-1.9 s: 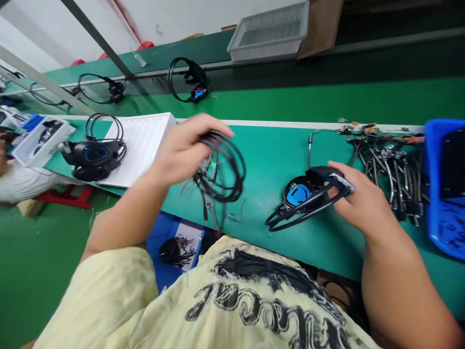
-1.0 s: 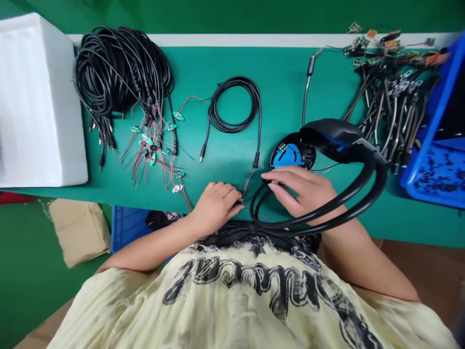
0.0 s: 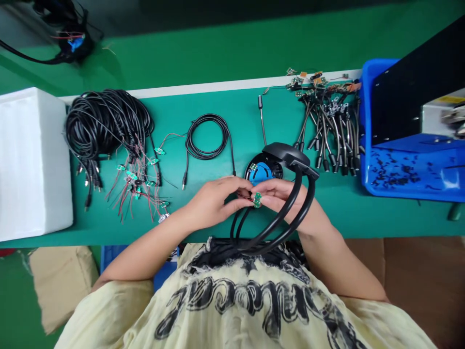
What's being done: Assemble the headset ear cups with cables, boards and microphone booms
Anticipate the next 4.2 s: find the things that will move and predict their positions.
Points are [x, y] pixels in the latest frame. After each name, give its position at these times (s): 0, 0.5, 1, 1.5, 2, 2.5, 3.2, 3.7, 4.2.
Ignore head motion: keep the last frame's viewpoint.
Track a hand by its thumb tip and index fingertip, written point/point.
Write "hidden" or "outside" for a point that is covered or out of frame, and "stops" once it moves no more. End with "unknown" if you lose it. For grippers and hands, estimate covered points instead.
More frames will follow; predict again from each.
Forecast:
black headset with blue ear cup interior: [276, 189] [278, 189] [272, 190] [262, 195] [249, 202] [241, 201] [241, 200] [241, 199] [232, 196]
left hand: [252, 204]/[255, 193] [253, 195]/[253, 193] [256, 196]/[254, 185] [263, 189]/[262, 179] [268, 185]/[266, 177] [265, 184]/[267, 175] [265, 186]/[267, 177] [264, 184]/[266, 176] [260, 182]/[262, 179]
right hand: [259, 200]/[253, 191] [254, 189]/[248, 184] [259, 192]/[252, 176] [272, 183]/[267, 170] [271, 190]/[264, 173] [268, 189]/[266, 172] [268, 189]/[264, 173] [276, 187]/[273, 173] outside

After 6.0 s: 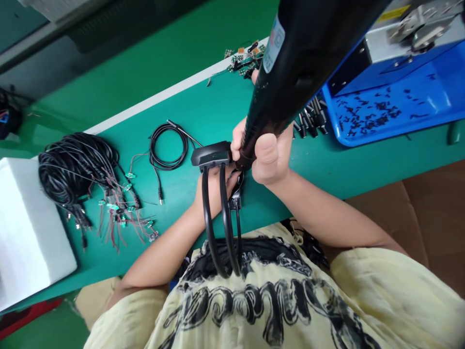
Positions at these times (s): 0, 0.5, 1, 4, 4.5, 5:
left hand: [237, 173]/[236, 170] [237, 173]/[235, 171] [236, 172]/[235, 168] [238, 172]/[232, 158] [239, 171]/[232, 157] [238, 172]/[233, 162]

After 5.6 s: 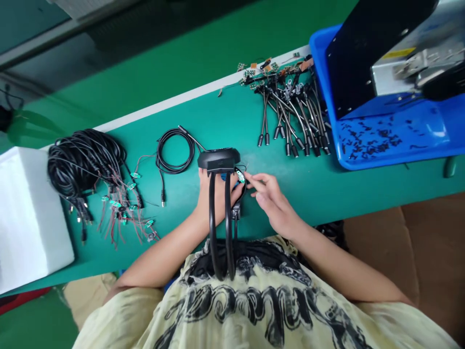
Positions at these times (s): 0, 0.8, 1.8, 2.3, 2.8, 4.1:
black headset with blue ear cup interior: [221, 194] [241, 194] [237, 200] [234, 187] [230, 184] [225, 186]
coiled black cable with small board: [176, 152] [175, 154] [173, 162] [176, 157] stops
left hand: [240, 183]/[235, 175] [201, 184]/[208, 178] [215, 195]/[223, 187] [225, 182]/[227, 154] [223, 181]/[224, 148] [225, 180]/[223, 150]
right hand: [253, 195]/[250, 182] [234, 194]/[227, 179] [224, 199]/[226, 196] [229, 168]/[231, 170] unknown

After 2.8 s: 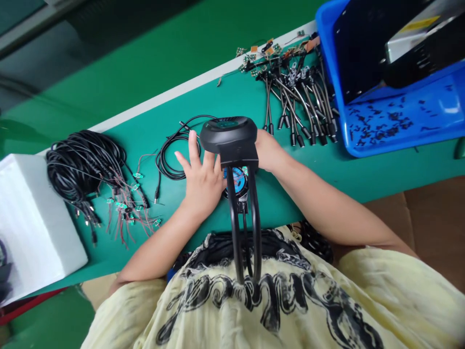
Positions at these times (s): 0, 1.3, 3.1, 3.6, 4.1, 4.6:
black headset with blue ear cup interior: [236, 179] [231, 181] hidden [42, 28] stops
left hand: [229, 176]/[228, 142] [231, 175]/[227, 144] outside/[31, 44] outside outside [26, 282]/[44, 273]

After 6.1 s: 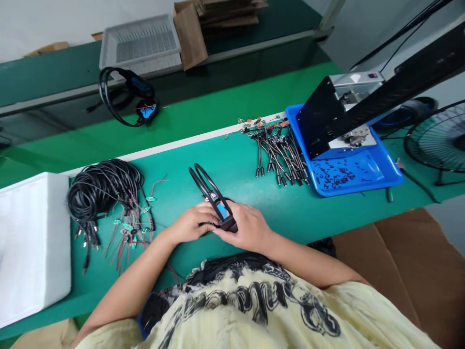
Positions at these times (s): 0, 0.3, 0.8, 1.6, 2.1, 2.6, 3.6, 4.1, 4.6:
black headset with blue ear cup interior: [217, 202] [216, 200] [210, 206] [219, 213] [218, 211] [219, 206] [218, 209] stops
flexible microphone boom with small board: hidden hidden hidden hidden [212, 166] [212, 171] [213, 175] stops
left hand: [217, 230]/[222, 227] [214, 221]/[213, 223] [193, 217]/[193, 211] [212, 213]/[216, 202] [223, 194]/[228, 195] [228, 188]/[234, 191] [234, 214]/[232, 203] [231, 212]/[231, 208] [231, 213]/[230, 209]
right hand: [216, 231]/[220, 202] [215, 231]/[218, 201] [211, 240]/[214, 209] [269, 142]/[269, 139] [220, 175]/[212, 174] [241, 199]/[238, 198] [239, 216]/[231, 213] stops

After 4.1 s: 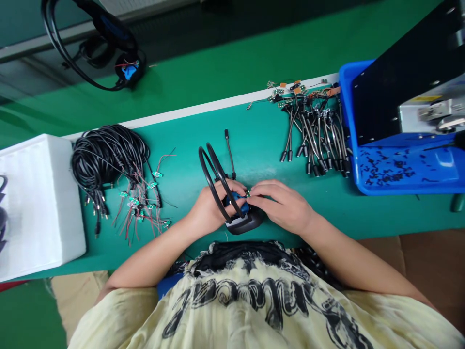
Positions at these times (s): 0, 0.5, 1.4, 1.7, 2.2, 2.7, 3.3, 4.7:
black electric screwdriver: [434, 118] [434, 118] hidden hidden hidden outside hidden [399, 161]
black headset with blue ear cup interior: [232, 197] [232, 198] [236, 199] [235, 205] [237, 200] [231, 196] [232, 197] [244, 197]
flexible microphone boom with small board: [230, 154] [229, 156] [241, 153] [241, 154] [241, 154] [240, 151] [239, 152] [240, 155]
left hand: [247, 201]/[246, 196] [246, 202]/[245, 196] [265, 208]/[270, 205] [262, 209]/[269, 205] [263, 207]/[268, 204] [258, 203]/[263, 201] stops
right hand: [255, 203]/[246, 201] [256, 205]/[246, 205] [280, 230]/[277, 221] [280, 236]/[281, 227] [272, 232]/[273, 219] outside outside [327, 203]/[276, 191]

